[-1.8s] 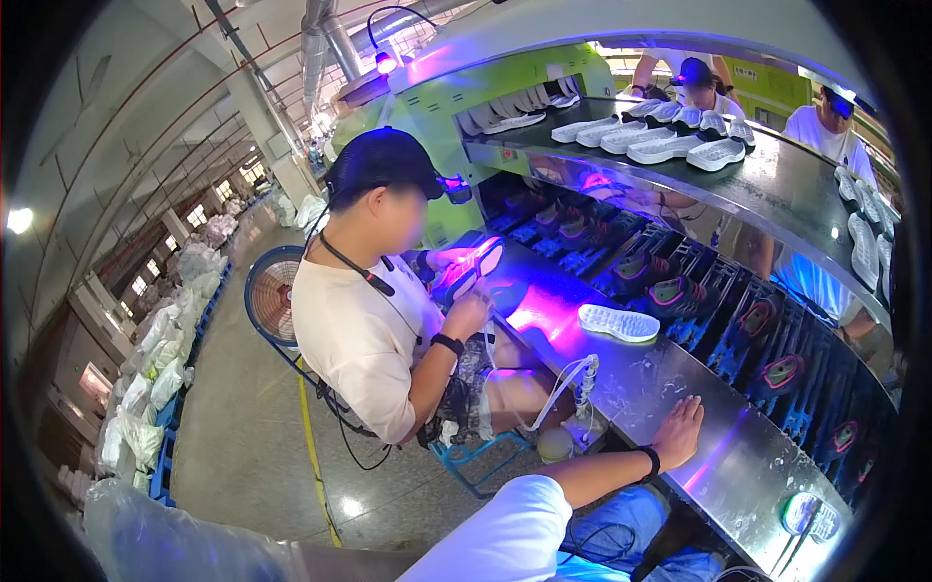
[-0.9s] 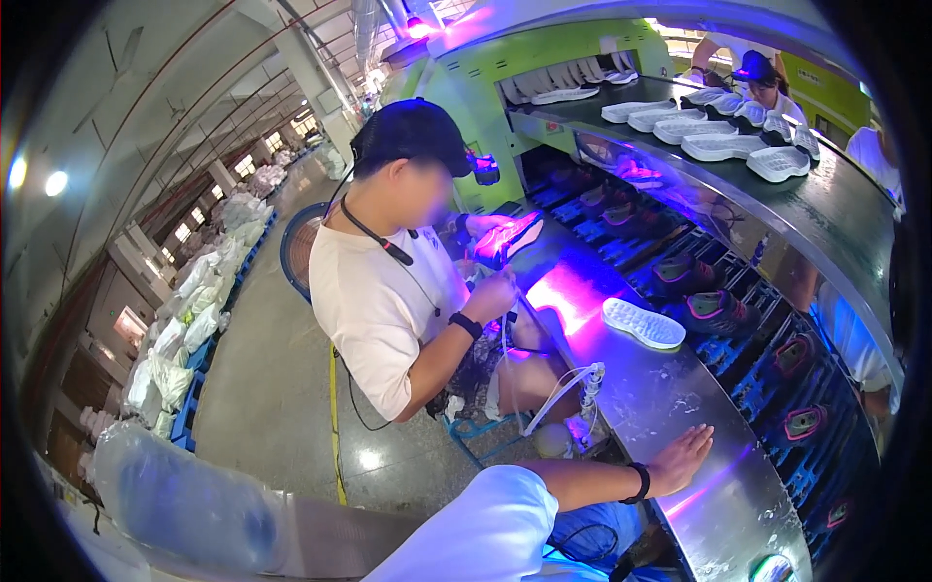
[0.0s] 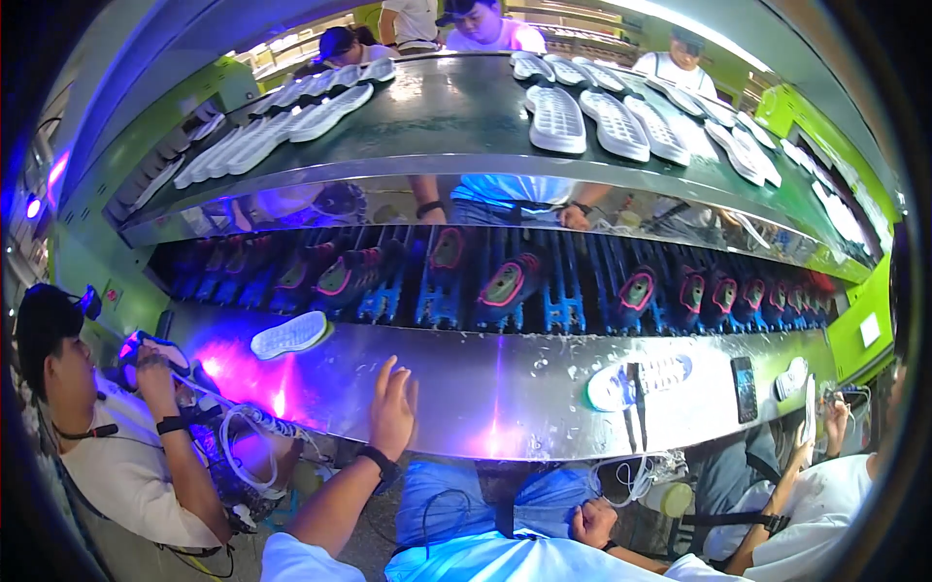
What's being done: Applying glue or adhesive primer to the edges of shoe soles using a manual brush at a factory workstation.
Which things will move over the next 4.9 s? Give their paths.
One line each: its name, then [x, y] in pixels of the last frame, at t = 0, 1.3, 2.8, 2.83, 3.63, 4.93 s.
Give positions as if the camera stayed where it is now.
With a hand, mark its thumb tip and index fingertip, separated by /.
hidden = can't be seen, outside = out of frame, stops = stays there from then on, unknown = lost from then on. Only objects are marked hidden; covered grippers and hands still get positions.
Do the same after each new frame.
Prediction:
navy shoe upper with pink trim: [447, 256] [447, 256] [447, 256] [447, 256] [447, 256] [424, 324]
left hand: [406, 389]/[407, 371] [391, 384]/[390, 380] [373, 399]/[372, 403] [372, 397]/[369, 405] [345, 338]/[350, 353] [417, 338]/[415, 293]
right hand: [576, 511]/[585, 518] [540, 509]/[549, 516] [558, 505]/[567, 515] [555, 506]/[565, 516] [546, 511]/[555, 520] [545, 514]/[555, 523]

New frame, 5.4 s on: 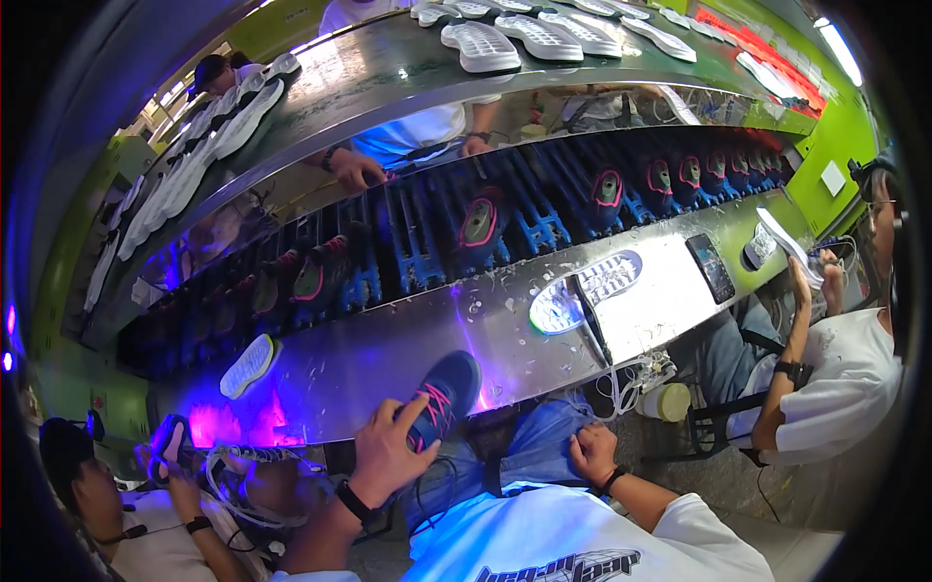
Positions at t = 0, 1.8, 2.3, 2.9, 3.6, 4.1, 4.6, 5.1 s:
black-handled glue brush: [591, 317] [472, 390] [459, 424] [448, 406] [441, 435] [443, 462] [466, 429] [426, 369]
navy shoe upper with pink trim: [441, 400] [412, 444] [412, 447] [407, 450] [398, 447] [396, 436] [426, 405] [396, 367]
left hand: [433, 441]/[422, 396] [428, 460]/[387, 430] [424, 464]/[387, 441] [420, 466]/[387, 447] [410, 462]/[380, 444] [418, 457]/[380, 422] [418, 417]/[391, 366] [391, 389]/[374, 342]
right hand: [571, 438]/[582, 445] [482, 401]/[490, 400] [470, 432]/[464, 437] [462, 415]/[464, 412] [460, 442]/[461, 435] [466, 473]/[466, 459] [496, 448]/[498, 429] [451, 379]/[446, 362]

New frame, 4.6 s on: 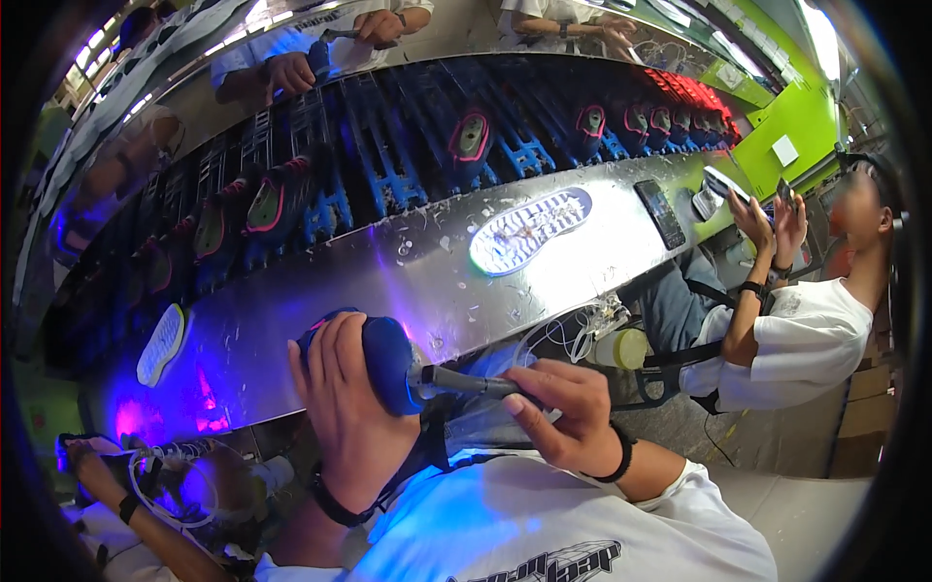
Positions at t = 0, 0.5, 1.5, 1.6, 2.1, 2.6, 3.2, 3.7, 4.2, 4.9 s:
black-handled glue brush: [469, 384] [407, 313] [386, 316] [388, 315] [417, 369] [420, 361] [397, 394] [407, 426] [366, 394] [320, 364]
navy shoe upper with pink trim: [376, 359] [330, 314] [286, 303] [296, 329] [337, 398] [349, 417] [315, 413] [286, 398] [292, 399] [282, 394]
left hand: [392, 377]/[359, 314] [354, 344]/[332, 283] [315, 343]/[266, 277] [322, 357]/[270, 288] [340, 413]/[300, 327] [363, 447]/[314, 342] [320, 432]/[293, 339] [273, 389]/[263, 323] [256, 364]/[276, 349] [264, 393]/[307, 413]
right hand: [507, 403]/[506, 379] [440, 323]/[430, 303] [402, 333]/[396, 331] [404, 332]/[396, 328] [446, 384]/[441, 371] [457, 377]/[452, 355] [434, 408]/[428, 385] [452, 435]/[444, 410] [433, 396]/[421, 365] [387, 365]/[372, 330]

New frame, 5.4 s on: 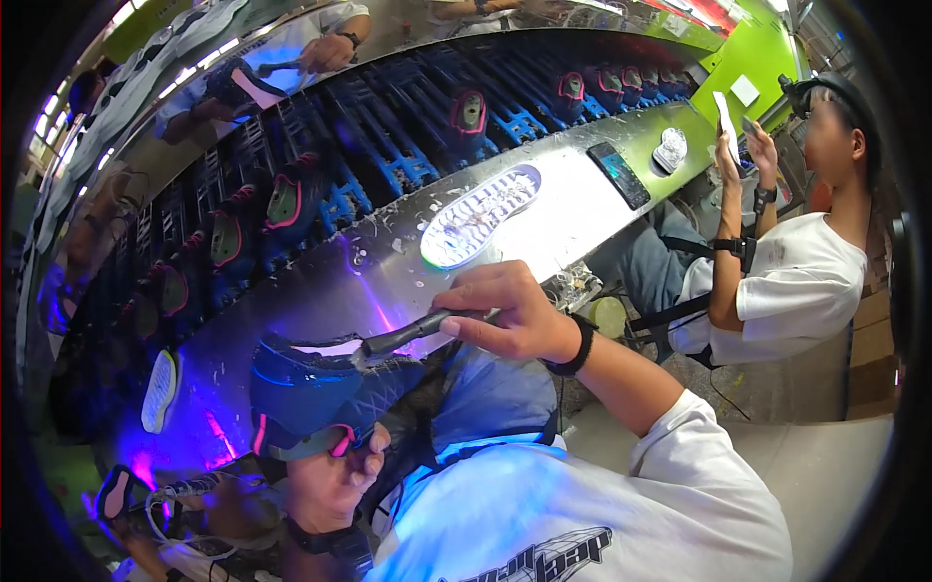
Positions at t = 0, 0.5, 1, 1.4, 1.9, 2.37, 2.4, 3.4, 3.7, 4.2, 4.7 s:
black-handled glue brush: [408, 335] [382, 357] [476, 284] [486, 281] [445, 304] [400, 341] [398, 341] [349, 395] [352, 426] [356, 459] [378, 449]
navy shoe upper with pink trim: [323, 393] [341, 365] [341, 159] [292, 176] [263, 216] stops
navy shoe upper with pink trim: [291, 204] [291, 204] [291, 204] [291, 204] [211, 264] [233, 349] [237, 358] [300, 443] [297, 444] [291, 446] [292, 424]
left hand: [303, 399]/[357, 411] [293, 377]/[336, 351] [362, 173]/[341, 137] [316, 165]/[317, 138] [219, 261]/[203, 247] [262, 366]/[226, 331] [273, 375]/[228, 336] [339, 460]/[293, 447] [331, 458]/[289, 449] [330, 459]/[280, 442] [325, 425]/[273, 388]
right hand: [448, 330]/[439, 313] [426, 355]/[422, 342] [498, 304]/[491, 300] [504, 300]/[496, 299] [466, 322]/[461, 318] [421, 361]/[424, 347] [418, 361]/[421, 347] [366, 403]/[371, 403] [373, 430]/[376, 426] [382, 463]/[379, 453] [407, 465]/[401, 444]

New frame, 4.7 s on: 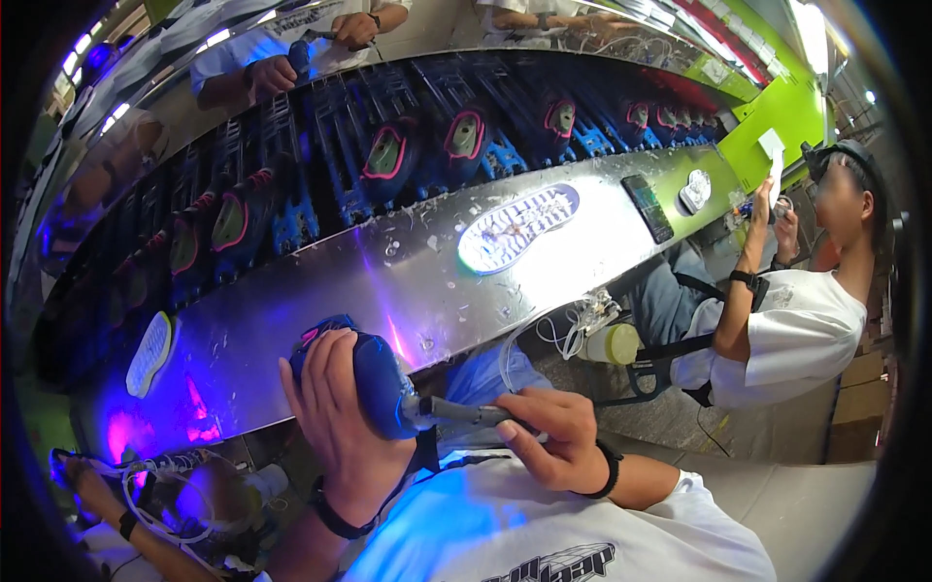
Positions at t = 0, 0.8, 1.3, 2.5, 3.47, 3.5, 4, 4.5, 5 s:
black-handled glue brush: [466, 413] [372, 313] [373, 330] [402, 378] [435, 360] [434, 357] [439, 332] [456, 342] [473, 325]
navy shoe upper with pink trim: [370, 378] [302, 299] [290, 279] [328, 402] [327, 402] [330, 401] [332, 412] [345, 408] [389, 320]
left hand: [395, 388]/[351, 335] [333, 347]/[310, 280] [314, 335]/[286, 266] [318, 418]/[284, 329] [285, 394]/[306, 371] [279, 394]/[306, 373] [297, 416]/[362, 418] [313, 422]/[378, 415] [333, 319]/[353, 285]
right hand: [498, 431]/[493, 408] [403, 326]/[395, 311] [402, 346]/[398, 331] [447, 387]/[441, 371] [515, 350]/[500, 317] [518, 345]/[502, 312] [516, 326]/[494, 290] [502, 341]/[488, 324] [513, 338]/[507, 329]

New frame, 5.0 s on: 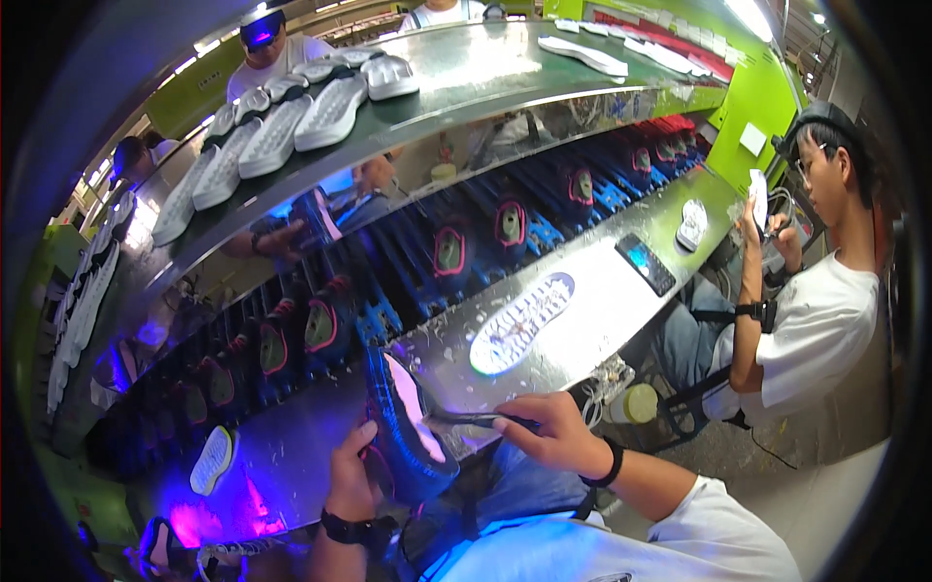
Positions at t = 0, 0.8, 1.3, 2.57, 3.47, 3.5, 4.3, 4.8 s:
black-handled glue brush: [469, 419] [519, 372] [504, 410] [429, 466] [457, 523] [458, 524] [480, 483] [410, 447]
navy shoe upper with pink trim: [405, 422] [405, 294] stops
navy shoe upper with pink trim: [278, 346] [272, 363] [268, 376] [393, 521] [395, 518] [396, 517] [418, 468] [355, 441]
left hand: [369, 422]/[386, 394] [314, 293]/[301, 269] [251, 359]/[248, 346] [421, 532]/[387, 525] [424, 526]/[389, 520] [425, 525]/[390, 517] [421, 483]/[388, 441] [384, 473]/[353, 426]
right hand: [499, 427]/[498, 418] [538, 382]/[535, 382] [521, 423]/[517, 417] [450, 473]/[455, 469] [482, 529]/[477, 517] [483, 531]/[478, 519] [521, 487]/[516, 466] [435, 456]/[427, 443]

